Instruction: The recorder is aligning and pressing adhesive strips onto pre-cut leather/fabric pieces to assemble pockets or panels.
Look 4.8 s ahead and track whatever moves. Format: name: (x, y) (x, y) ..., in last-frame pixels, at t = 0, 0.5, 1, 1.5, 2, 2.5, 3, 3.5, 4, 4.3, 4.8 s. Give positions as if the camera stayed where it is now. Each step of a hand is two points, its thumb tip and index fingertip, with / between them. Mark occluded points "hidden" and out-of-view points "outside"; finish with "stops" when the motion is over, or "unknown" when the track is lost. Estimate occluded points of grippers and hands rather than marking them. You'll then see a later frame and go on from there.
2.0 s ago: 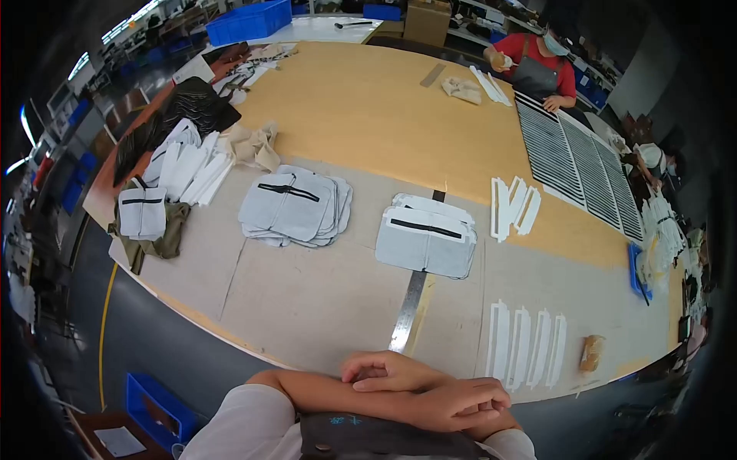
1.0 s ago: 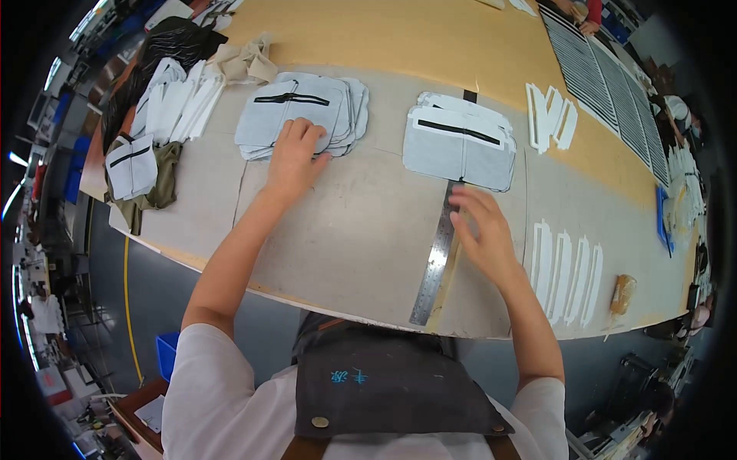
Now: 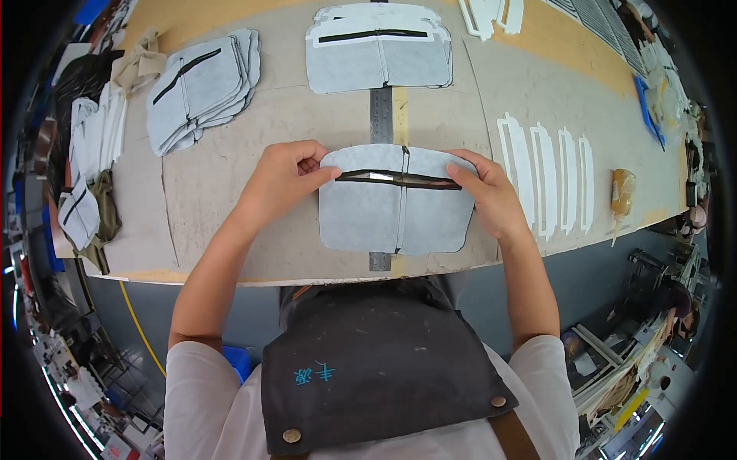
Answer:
left hand: (332, 180)/(327, 173) (325, 170)/(305, 191) (332, 171)/(318, 189) (336, 174)/(319, 191) (321, 182)/(305, 191) (321, 184)/(306, 194) (326, 183)/(307, 192) (366, 241)/(371, 179) (402, 248)/(402, 173) (395, 252)/(393, 172) (383, 252)/(384, 171)
right hand: (444, 168)/(434, 157) (459, 166)/(468, 185) (461, 169)/(467, 189) (397, 226)/(406, 172) (392, 228)/(396, 177) (390, 231)/(397, 177) (391, 232)/(397, 178) (389, 232)/(396, 178) (388, 229)/(394, 177) (401, 226)/(407, 173) (419, 221)/(446, 165)

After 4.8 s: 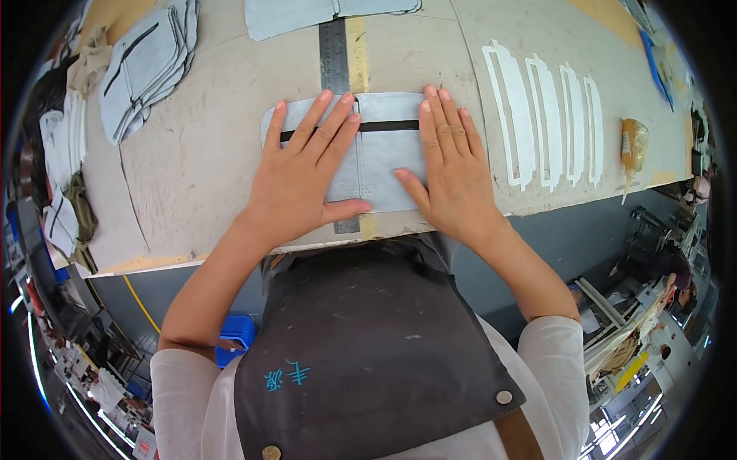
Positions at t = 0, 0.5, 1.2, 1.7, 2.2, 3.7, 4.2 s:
white slotted adhesive strip: (514, 114) (514, 114) (514, 114) (514, 114) (516, 107) (356, 128) (349, 119)
left hand: (361, 208)/(351, 116) (351, 170)/(353, 107) (494, 198)/(513, 171) (494, 196)/(512, 172) (495, 174)/(508, 168) (269, 137)/(269, 142) (278, 129)/(270, 131)
right hand: (398, 171)/(426, 104) (502, 188)/(518, 146) (541, 197)/(513, 182) (541, 204)/(515, 183) (542, 196)/(517, 176) (438, 126)/(445, 130) (443, 111)/(448, 112)

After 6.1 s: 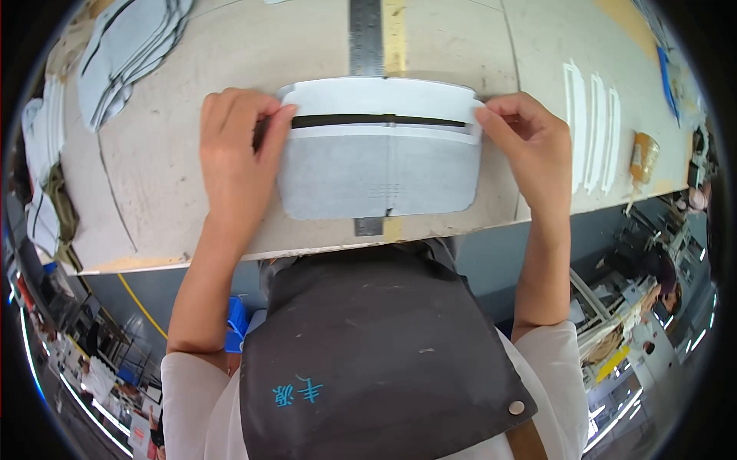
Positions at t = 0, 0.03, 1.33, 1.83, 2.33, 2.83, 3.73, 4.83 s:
left hand: (287, 110)/(276, 112) (284, 111)/(273, 113) (284, 108)/(272, 110) (281, 109)/(268, 109) (281, 155)/(290, 131) (282, 169)/(294, 138) (409, 146)/(415, 131) (311, 140)/(308, 129)
right hand: (482, 110)/(486, 112) (479, 111)/(484, 112) (490, 142)/(481, 119) (478, 169)/(465, 130) (489, 164)/(483, 131) (497, 160)/(484, 127) (464, 174)/(454, 138) (428, 178)/(409, 141)

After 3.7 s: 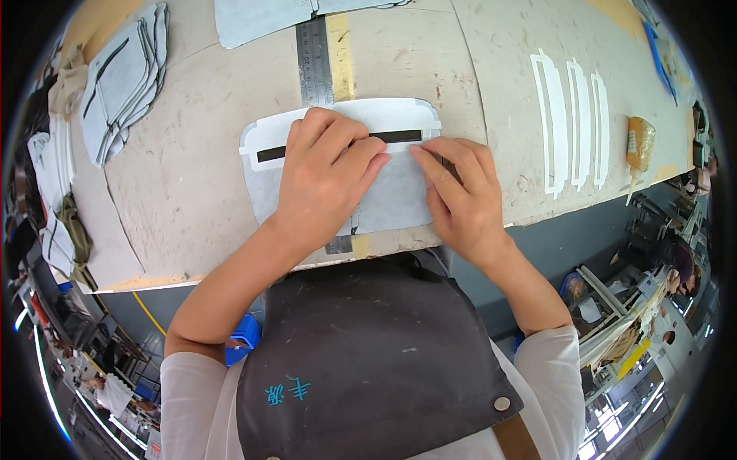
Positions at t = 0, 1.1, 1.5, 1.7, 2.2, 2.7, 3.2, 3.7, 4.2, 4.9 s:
white slotted adhesive strip: (349, 116) (342, 125) (342, 126) (342, 125) (343, 126) (343, 126) (358, 123) (381, 159) (355, 123) (364, 120)
left hand: (377, 162)/(377, 148) (285, 168)/(279, 158) (284, 168)/(278, 163) (281, 170)/(277, 162) (282, 204)/(286, 175) (266, 175)/(266, 149) (342, 135)/(345, 110) (352, 158)/(348, 149) (353, 100)/(330, 102) (375, 94)/(352, 93)
right hand: (437, 183)/(418, 149) (401, 191)/(372, 159) (397, 191)/(369, 153) (394, 193)/(367, 154) (421, 199)/(407, 159) (449, 174)/(431, 148) (373, 92)/(374, 88) (383, 98)/(386, 87) (419, 154)/(411, 137) (414, 161)/(405, 140)

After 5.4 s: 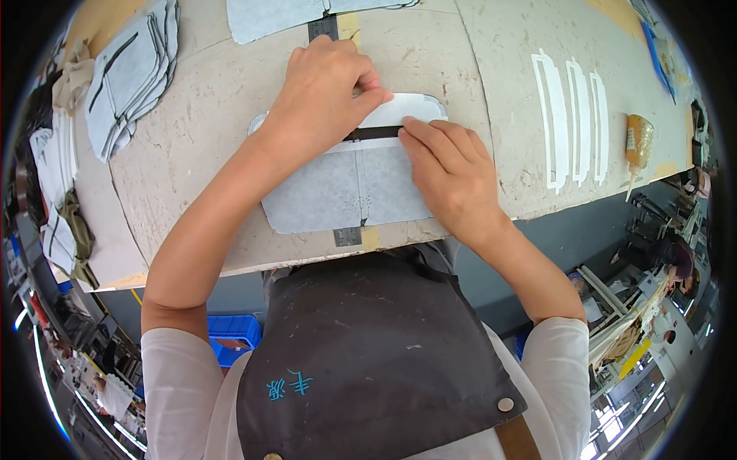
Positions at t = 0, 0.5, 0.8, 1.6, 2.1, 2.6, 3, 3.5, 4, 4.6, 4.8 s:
white slotted adhesive strip: (371, 117) (369, 117) (357, 118) (349, 118) (336, 114) (348, 121) (348, 121) (348, 121) (348, 121) (348, 121) (353, 118)
left hand: (380, 92)/(358, 90) (383, 95)/(364, 95) (362, 89)/(349, 78) (350, 95)/(332, 95) (306, 127)/(300, 122) (348, 187)/(345, 115) (322, 198)/(317, 124) (263, 216)/(272, 156) (265, 206)/(277, 165) (257, 175)/(271, 147) (287, 135)/(290, 100)
right hand: (421, 167)/(410, 136) (413, 164)/(406, 137) (409, 164)/(389, 136) (401, 160)/(379, 126) (393, 153)/(346, 123) (382, 161)/(363, 115) (401, 173)/(388, 116) (446, 182)/(436, 129) (466, 178)/(451, 141) (457, 168)/(444, 139) (458, 156)/(447, 128)

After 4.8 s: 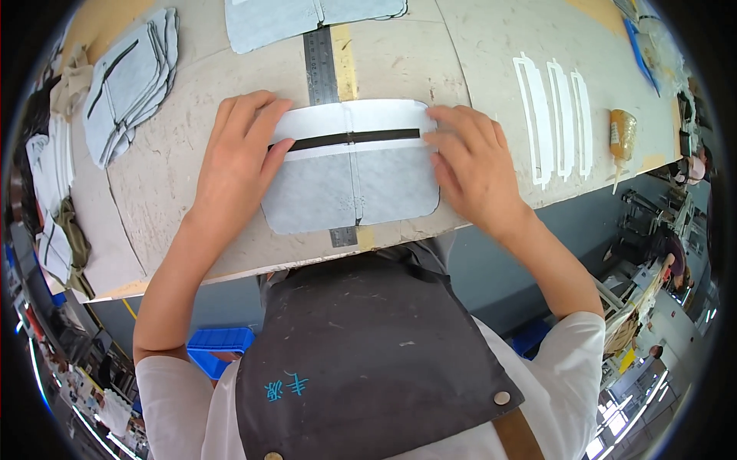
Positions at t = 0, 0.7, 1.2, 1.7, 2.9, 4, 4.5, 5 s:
grey fabric panel with black slit: (349, 166) (335, 35) (313, 2) stops
white slotted adhesive strip: (346, 124) outside outside outside outside outside hidden hidden
grey fabric panel with black slit: (120, 85) (120, 85) (107, 90) (308, 130) (360, 151) (348, 160) stops
left hand: (283, 143)/(285, 109) (170, 83)/(161, 76) (129, 81)/(129, 76) (237, 113)/(227, 82) (284, 126)/(270, 142) (266, 138)/(249, 145) (312, 184)/(290, 116) (376, 185)/(358, 108)
right hand: (446, 159)/(435, 132) outside (360, 6)/outside (365, 91)/(350, 93) (370, 169)/(370, 109) (362, 178)/(355, 125) unknown

